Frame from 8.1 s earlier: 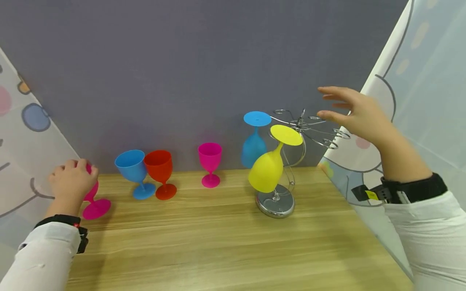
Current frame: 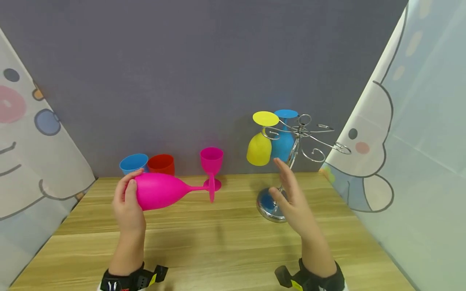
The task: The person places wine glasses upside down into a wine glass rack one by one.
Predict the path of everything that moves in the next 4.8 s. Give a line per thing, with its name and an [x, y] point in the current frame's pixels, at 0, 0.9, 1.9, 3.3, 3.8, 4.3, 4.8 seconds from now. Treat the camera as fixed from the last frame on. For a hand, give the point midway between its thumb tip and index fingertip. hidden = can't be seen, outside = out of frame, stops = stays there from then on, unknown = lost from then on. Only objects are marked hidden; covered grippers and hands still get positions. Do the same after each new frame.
pink plastic wine glass: hidden [211, 202] [229, 207] [232, 206] stops

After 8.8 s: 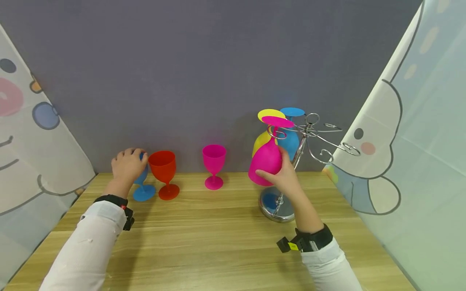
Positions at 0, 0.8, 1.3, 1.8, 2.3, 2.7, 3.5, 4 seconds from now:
right hand: [268, 159] [271, 165] [272, 166] [272, 166] [274, 167] [276, 168] [285, 178] [318, 156]

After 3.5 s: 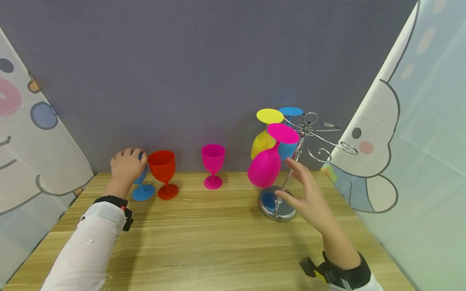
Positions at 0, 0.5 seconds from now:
right hand: [284, 177] [317, 154]

